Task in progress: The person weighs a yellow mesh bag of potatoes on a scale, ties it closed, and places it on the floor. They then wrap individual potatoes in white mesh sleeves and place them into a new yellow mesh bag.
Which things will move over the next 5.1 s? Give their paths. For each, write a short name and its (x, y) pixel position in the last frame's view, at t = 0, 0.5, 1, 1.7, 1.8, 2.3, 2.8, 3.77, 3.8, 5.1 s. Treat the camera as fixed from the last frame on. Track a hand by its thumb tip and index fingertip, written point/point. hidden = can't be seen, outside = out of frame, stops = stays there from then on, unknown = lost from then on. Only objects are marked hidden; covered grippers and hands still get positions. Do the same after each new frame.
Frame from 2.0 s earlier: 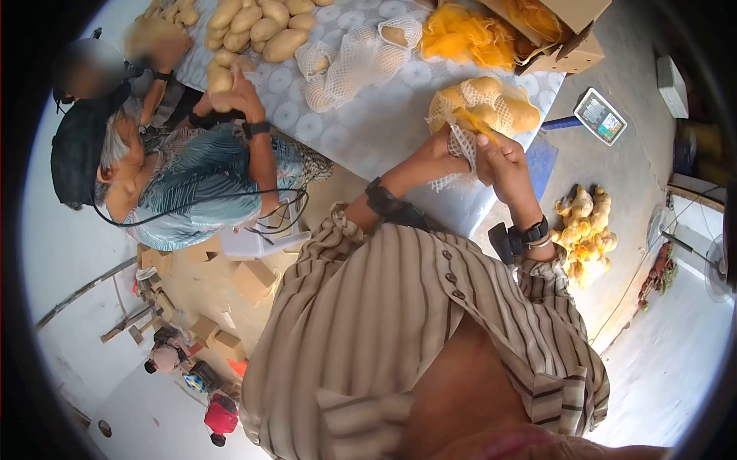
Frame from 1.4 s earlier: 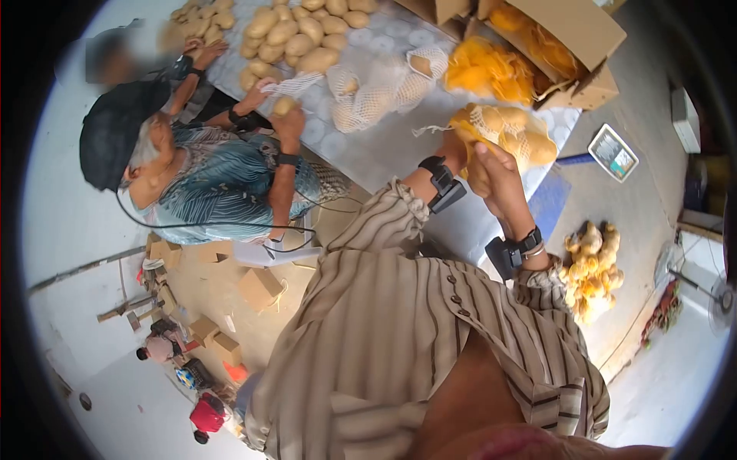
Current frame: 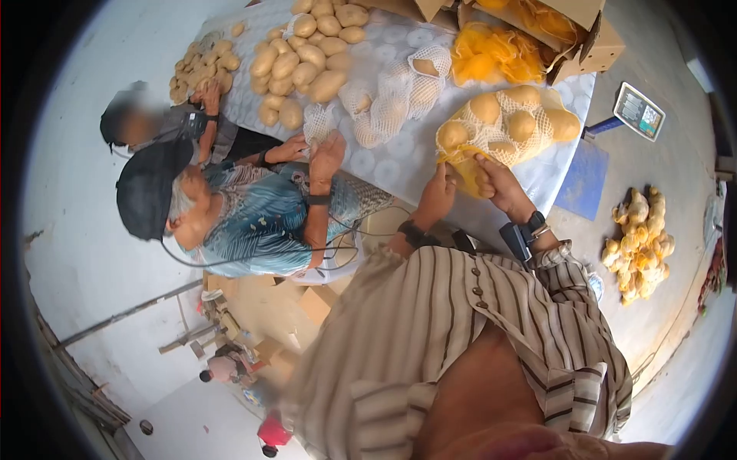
yellow mesh bag of potatoes: (504, 129) (487, 123) (494, 122) (514, 131) (519, 131) (517, 141) (513, 140) (542, 180) (544, 181) (529, 163)
potato in white mesh sleeve: (389, 113) (381, 92) (391, 129) (487, 152) (489, 149) (488, 165) hidden hidden hidden hidden
potato in white mesh sleeve: hidden hidden hidden hidden hidden hidden (433, 178) (433, 178) (433, 178) (456, 218)
left hand: (453, 181)/(442, 157) (398, 120)/(382, 97) (400, 152)/(408, 128) (509, 160)/(508, 148) (513, 159)/(509, 153) (481, 178)/(487, 174) (489, 185)/(484, 173) (515, 231)/(514, 210) (516, 231)/(515, 209) (442, 218)/(453, 197)
right hand: (481, 158)/(468, 159) (460, 148)/(449, 147) (483, 144)/(468, 134) (509, 161)/(493, 165) (509, 162)/(494, 169) (487, 186)/(475, 186) (508, 199)/(509, 187) (525, 240)/(523, 243) (523, 242)/(521, 245) (499, 197)/(488, 196)

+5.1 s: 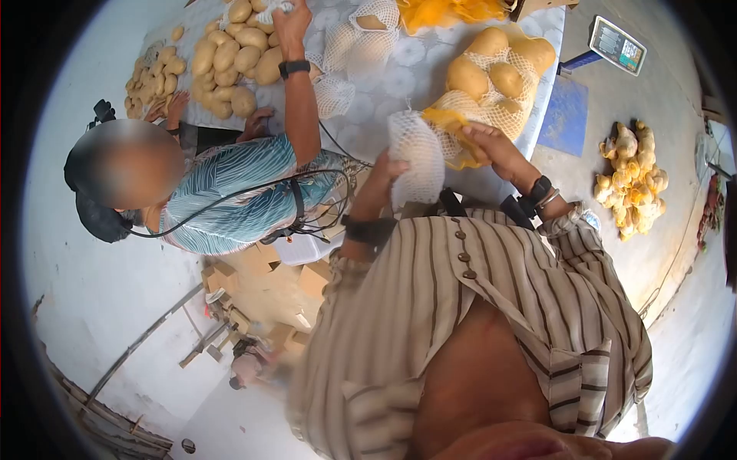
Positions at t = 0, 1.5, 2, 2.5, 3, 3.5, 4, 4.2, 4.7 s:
yellow mesh bag of potatoes: (493, 90) (411, 108) (416, 104) (426, 96) (441, 102) (475, 133) (607, 205) (629, 230) (593, 249)
potato in white mesh sleeve: (416, 156) (411, 96) (413, 102) (418, 102) (415, 119) (454, 147) (609, 241) (629, 258) hidden
left hand: (403, 159)/(413, 137) (399, 86)/(405, 67) (400, 96)/(399, 75) (443, 99)/(404, 67) (423, 123)/(422, 105) (444, 135)/(462, 130) (583, 183)/(588, 180) (610, 206)/(610, 195) (576, 225)/(576, 228)
right hand: (465, 130)/(454, 132) (407, 98)/(393, 84) (420, 94)/(410, 77) (404, 131)/(398, 125) (442, 162)/(444, 143) (467, 204)/(468, 212) (633, 255)/(621, 261) (659, 267)/(651, 269) (623, 256)/(620, 266)

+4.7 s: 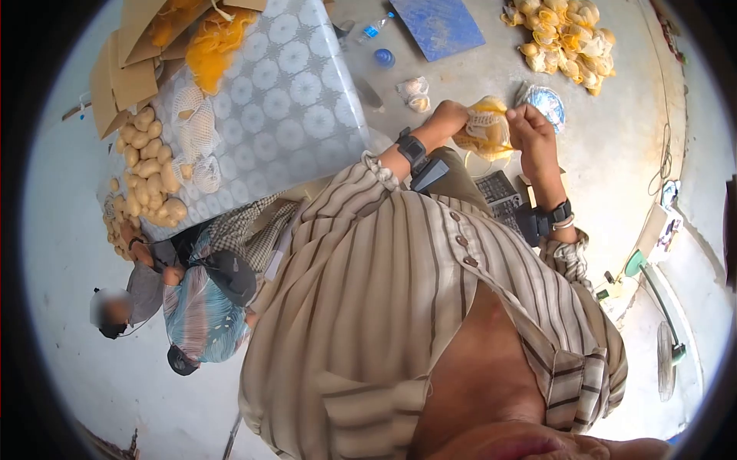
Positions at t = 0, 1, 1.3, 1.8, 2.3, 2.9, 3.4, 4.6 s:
yellow mesh bag of potatoes: (486, 129) (485, 128) (473, 126) (462, 112) (502, 85) (475, 110) (475, 147) (456, 88)
left hand: (463, 115)/(470, 118) (456, 149)/(447, 159) (470, 138)/(461, 145) (478, 125)/(473, 130) (467, 130)/(466, 136) (448, 156)/(450, 159) (459, 158)/(461, 161) (456, 111)/(459, 112)
right hand: (510, 112)/(516, 126) (522, 136)/(523, 147) (490, 138)/(490, 132) (476, 127)/(474, 121) (502, 98)/(500, 97) (468, 142)/(467, 146) (474, 177)/(475, 181) (485, 99)/(481, 98)

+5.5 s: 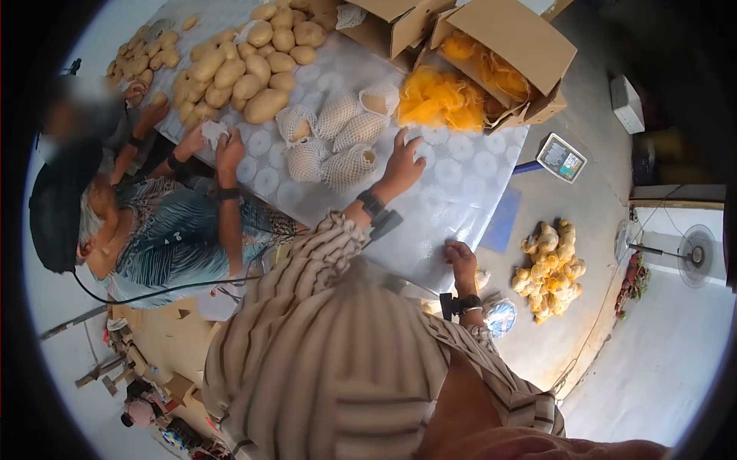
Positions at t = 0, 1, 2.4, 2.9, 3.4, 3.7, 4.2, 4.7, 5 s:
empty yellow mesh bag: hidden (423, 199) (419, 210) (415, 211) (417, 210) (431, 213) (414, 227) stops
left hand: (422, 161)/(421, 143) (432, 230)/(430, 237) (429, 219)/(437, 211) (443, 223)/(449, 201) (408, 189)/(415, 188) (415, 192)/(426, 195) (419, 212)/(419, 206) (412, 222)/(413, 216) (408, 222)/(413, 222)
right hand: (450, 248)/(448, 242) (457, 216)/(451, 215) (453, 209)/(450, 200) (453, 220)/(456, 204) (444, 226)/(440, 219) (469, 210)/(459, 203) (434, 227)/(426, 226) (441, 222)/(427, 220) (438, 223)/(430, 221)

